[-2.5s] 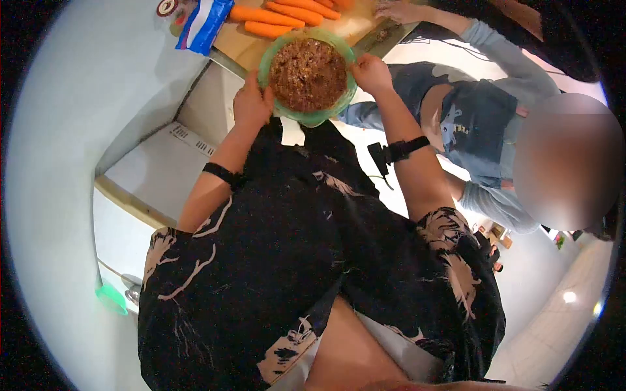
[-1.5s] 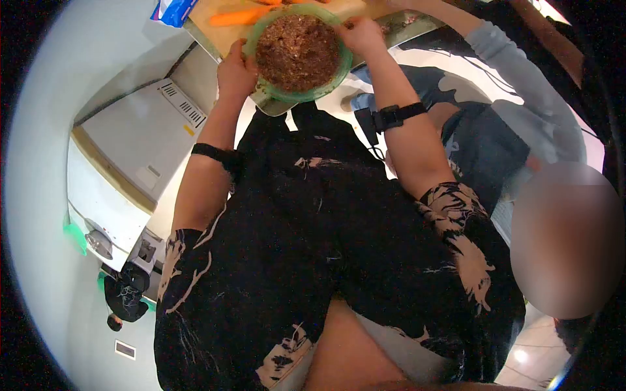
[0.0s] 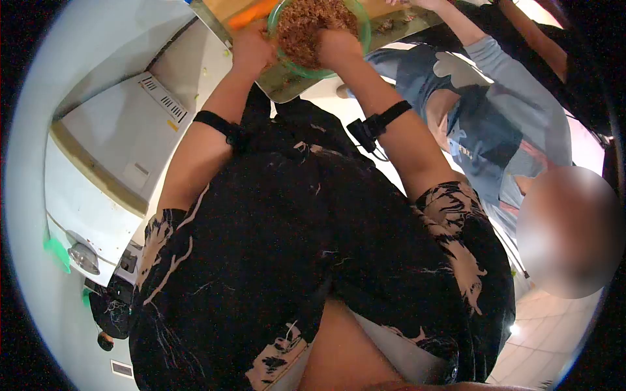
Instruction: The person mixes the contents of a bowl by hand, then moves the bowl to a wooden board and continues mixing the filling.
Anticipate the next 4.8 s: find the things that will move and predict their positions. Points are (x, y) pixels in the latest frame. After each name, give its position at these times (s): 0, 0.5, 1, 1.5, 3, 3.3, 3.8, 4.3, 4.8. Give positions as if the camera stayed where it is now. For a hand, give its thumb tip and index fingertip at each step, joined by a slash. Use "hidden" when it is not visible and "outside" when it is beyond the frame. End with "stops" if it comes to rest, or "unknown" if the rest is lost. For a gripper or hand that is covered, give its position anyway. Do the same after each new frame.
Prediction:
translucent green bowl: (319, 31) (317, 38) (316, 34) (317, 34) (315, 31) (319, 34) (324, 39) (328, 40) (329, 41)
minced meat filling: (313, 28) (310, 36) (314, 32) (315, 32) (315, 33) (309, 34) (318, 38) (325, 42) (325, 42)
left hand: (277, 37)/(268, 30) (275, 37)/(267, 35) (275, 33)/(267, 33) (275, 32)/(268, 31) (273, 49)/(267, 55) (277, 48)/(270, 55) (285, 45)/(277, 50) (289, 45)/(280, 45) (284, 49)/(281, 50)
right hand: (319, 48)/(325, 42) (316, 29)/(319, 24) (291, 34)/(290, 27) (301, 50)/(293, 39) (325, 44)/(312, 14) (315, 57)/(299, 28) (320, 38)/(311, 19) (316, 31)/(305, 20) (312, 47)/(301, 38)

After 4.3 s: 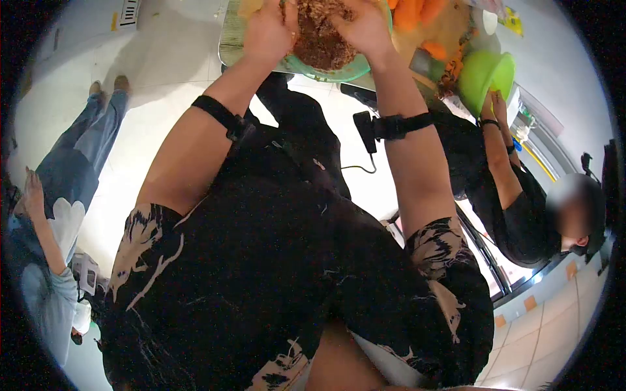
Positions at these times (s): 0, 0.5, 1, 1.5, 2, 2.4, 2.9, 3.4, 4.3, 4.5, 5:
left hand: (296, 2)/outside (286, 2)/(280, 1) (281, 1)/(274, 2) outside outside (287, 1)/(275, 6) (286, 1)/(275, 0) (291, 2)/outside (294, 0)/outside (288, 0)/(274, 3) (294, 2)/(279, 3)
right hand: (334, 15)/outside (312, 26)/(309, 10) (310, 38)/(304, 27) (308, 38)/(304, 31) (319, 45)/(314, 38) (330, 40)/(330, 36) (335, 32)/(337, 27) (336, 24)/(334, 17) (311, 23)/(311, 13) (324, 37)/(326, 26) (330, 41)/(331, 33)

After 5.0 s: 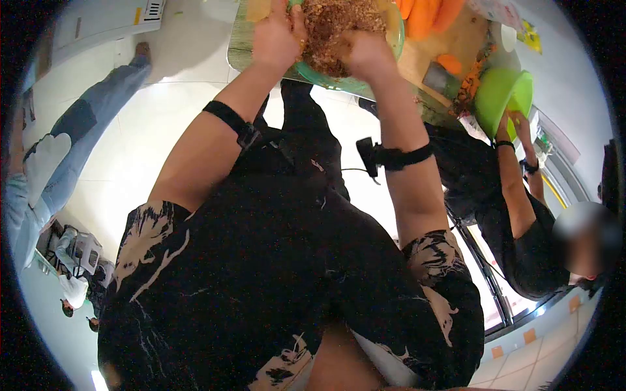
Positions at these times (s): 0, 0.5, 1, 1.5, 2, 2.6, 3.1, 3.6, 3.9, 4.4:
translucent green bowl: (346, 35) (347, 38) (351, 37) (348, 37) (346, 36) (333, 31) (350, 43) (344, 43) (349, 44) (338, 39)
minced meat filling: (340, 31) (342, 34) (346, 33) (354, 36) (356, 36) (363, 38) (370, 49) (373, 49) (371, 50) (360, 43)
left hand: (302, 7)/(289, 8) (305, 10)/(297, 12) (309, 13)/(297, 11) (303, 23)/(289, 29) (302, 36)/(298, 50) (284, 40)/(280, 50) (314, 51)/(307, 60) (305, 50)/(298, 59) (311, 51)/(303, 60) (297, 49)/(292, 56)
right hand: (342, 49)/(344, 41) (337, 48)/(340, 42) (332, 66)/(332, 54) (336, 70)/(332, 59) (338, 60)/(331, 49) (360, 56)/(352, 45) (364, 76)/(360, 60) (351, 92)/(347, 79) (363, 74)/(361, 61) (348, 79)/(342, 71)

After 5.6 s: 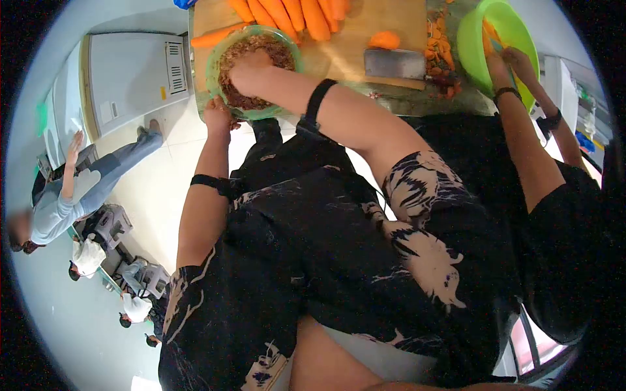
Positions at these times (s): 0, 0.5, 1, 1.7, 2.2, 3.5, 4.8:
right hand: (248, 85)/(243, 78) (254, 84)/(253, 77) (259, 88)/(258, 82) (245, 108)/(244, 103) (239, 99)/(239, 93) (241, 98)/(240, 93) (268, 88)/(267, 81)

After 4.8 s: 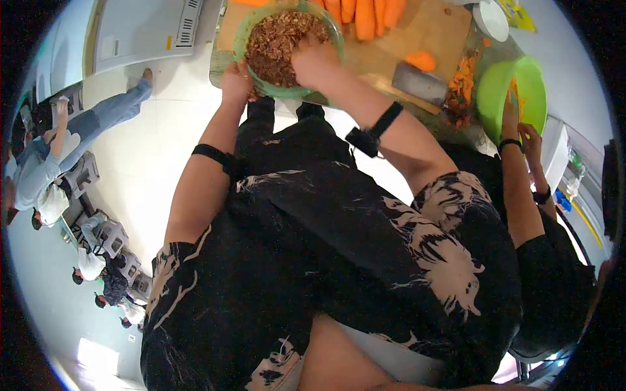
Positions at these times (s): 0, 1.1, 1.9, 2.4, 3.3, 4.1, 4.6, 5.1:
right hand: (299, 67)/(298, 60) (276, 83)/(274, 75) (295, 81)/(292, 71) (279, 92)/(277, 85) (282, 81)/(283, 73) (288, 49)/(291, 42) (285, 56)/(283, 46) (291, 55)/(291, 46)

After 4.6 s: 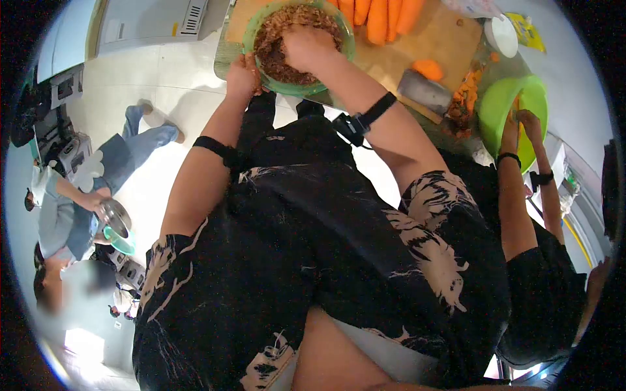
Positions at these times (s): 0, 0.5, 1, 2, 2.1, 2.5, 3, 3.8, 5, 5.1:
left hand: (252, 53)/(255, 66) (251, 55)/(252, 66) (250, 54)/(251, 64) (250, 54)/(249, 63) (251, 55)/(249, 64) (250, 53)/(250, 66) (253, 55)/(251, 64) (251, 53)/(250, 63) (252, 44)/(256, 54) (251, 42)/(250, 46)
right hand: (294, 53)/(293, 43) (300, 53)/(301, 43) (310, 58)/(311, 50) (307, 69)/(307, 58) (292, 78)/(287, 66) (311, 66)/(313, 61) (301, 68)/(302, 59) (299, 45)/(299, 40) (288, 68)/(292, 46) (278, 55)/(284, 40)

